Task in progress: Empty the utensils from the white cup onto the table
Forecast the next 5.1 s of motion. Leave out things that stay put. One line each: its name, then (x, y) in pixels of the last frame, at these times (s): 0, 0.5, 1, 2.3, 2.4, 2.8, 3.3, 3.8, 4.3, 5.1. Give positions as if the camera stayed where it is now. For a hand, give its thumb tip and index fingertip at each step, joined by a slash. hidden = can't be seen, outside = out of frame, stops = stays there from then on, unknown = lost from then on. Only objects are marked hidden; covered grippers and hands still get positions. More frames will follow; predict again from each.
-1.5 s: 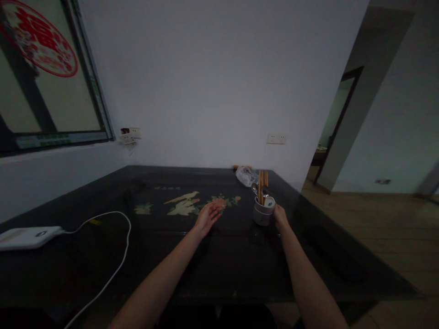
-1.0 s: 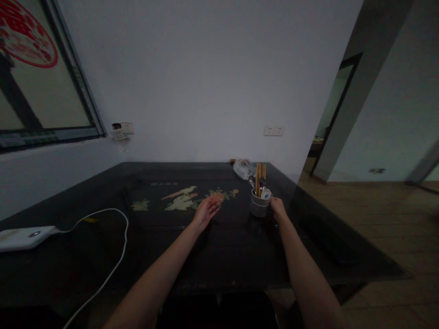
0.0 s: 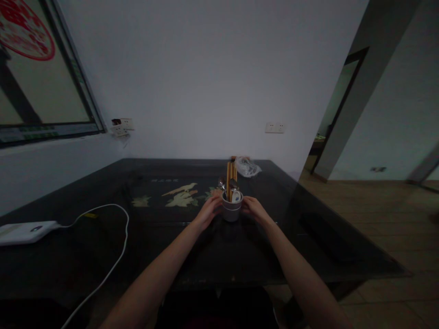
white cup: (232, 208) (222, 211) stops
bunch of wooden chopsticks and metal spoon: (228, 180) (220, 183) (218, 183) (217, 183) (217, 183) (215, 182) (219, 182) (221, 183) (221, 183) (158, 176)
bunch of wooden chopsticks and metal spoon: (234, 178) (226, 181) (225, 181) (222, 184) stops
white ceramic spoon: (236, 196) (226, 199) (227, 199) (218, 199) stops
right hand: (241, 199)/(238, 202) (229, 222)/(222, 206) (220, 223)/(222, 201) stops

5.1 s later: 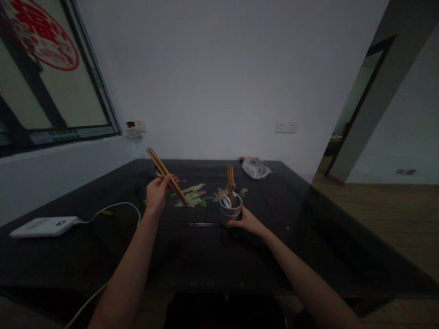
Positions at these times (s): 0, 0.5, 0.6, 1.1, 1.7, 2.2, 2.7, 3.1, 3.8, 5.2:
bunch of wooden chopsticks and metal spoon: (168, 176) (175, 191) (176, 194) (173, 200) (173, 201) (173, 202) (175, 203) (175, 204) stops
left hand: (171, 175)/(173, 177) (176, 197)/(175, 201) (178, 198)/(176, 200) (175, 204)/(177, 202) (175, 204)/(177, 203) (182, 205)/(180, 202) (184, 208)/(183, 207) (186, 210)/(184, 204) (176, 206)/(176, 204) (174, 206)/(170, 206)

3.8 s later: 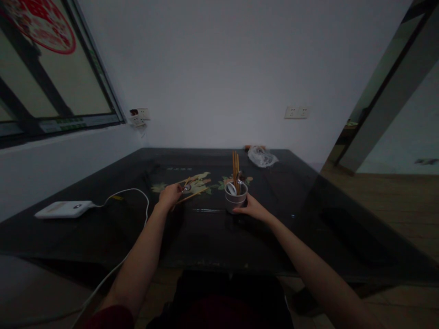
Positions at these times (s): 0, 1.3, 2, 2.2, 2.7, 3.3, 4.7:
left hand: (182, 192)/(182, 191) (180, 193)/(176, 192) (181, 194)/(178, 196) (182, 194)/(178, 196) (179, 193)/(176, 195) (181, 187)/(177, 188) (236, 211)/(233, 193)

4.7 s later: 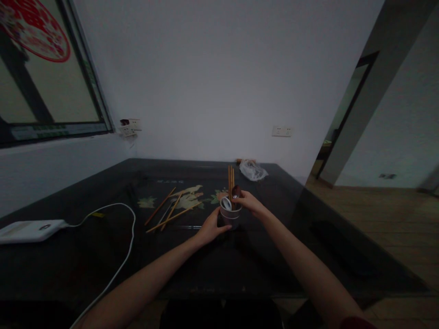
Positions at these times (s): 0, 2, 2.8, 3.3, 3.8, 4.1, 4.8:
bunch of wooden chopsticks and metal spoon: (232, 187) (182, 207) (186, 209) stops
right hand: (231, 200)/(230, 196) (179, 199)/(182, 197) (180, 199)/(176, 195) (239, 187)/(237, 186) (234, 221)/(231, 201) (231, 226)/(229, 198) (229, 224)/(229, 199)

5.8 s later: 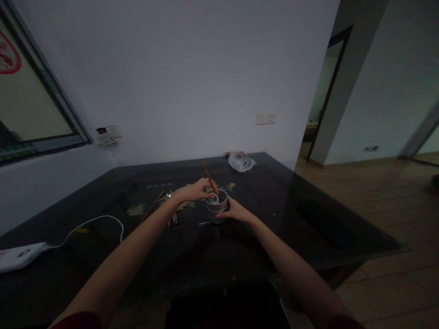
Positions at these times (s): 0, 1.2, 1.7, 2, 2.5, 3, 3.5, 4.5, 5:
bunch of wooden chopsticks and metal spoon: (155, 205) (155, 205) (155, 205) (155, 205) (155, 205) (155, 205) (155, 205) (162, 210) (166, 207)
bunch of wooden chopsticks and metal spoon: (174, 215) (174, 215) (174, 215) (174, 215) (174, 215) (174, 215) (174, 215) (170, 208) (174, 203)
white ceramic spoon: (213, 198) (143, 193) (140, 210) (149, 206) (154, 207) (151, 210) (153, 207) hidden hidden
single wooden chopstick: (211, 181) (144, 183) (149, 205) (150, 205) (155, 201) (159, 199) stops
left hand: (215, 197)/(217, 195) (150, 186)/(149, 185) (155, 204)/(151, 206) (156, 206)/(154, 206) (153, 209)/(154, 206) (150, 207)/(151, 202) (158, 205)/(155, 202) (176, 211)/(165, 198) (172, 210)/(163, 197)

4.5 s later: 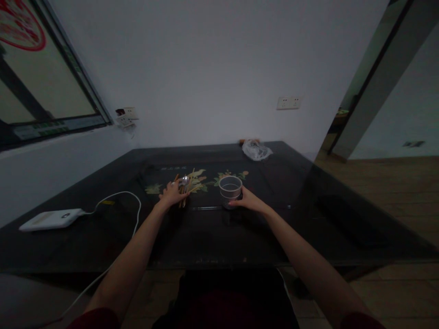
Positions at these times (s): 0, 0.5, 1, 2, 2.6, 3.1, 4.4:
white cup: (230, 193) (230, 193) (230, 193) (220, 182) (148, 182) (153, 184) (149, 184)
left hand: (190, 193)/(179, 180) (186, 192)/(178, 180) (215, 198)/(215, 183) (224, 195)/(218, 179) (157, 187)/(144, 182) (161, 191)/(148, 185) (179, 174)/(178, 165)
right hand: (229, 205)/(229, 183) (229, 205)/(230, 184) (233, 206)/(232, 187) (230, 197)/(229, 181) (228, 202)/(226, 197) stops

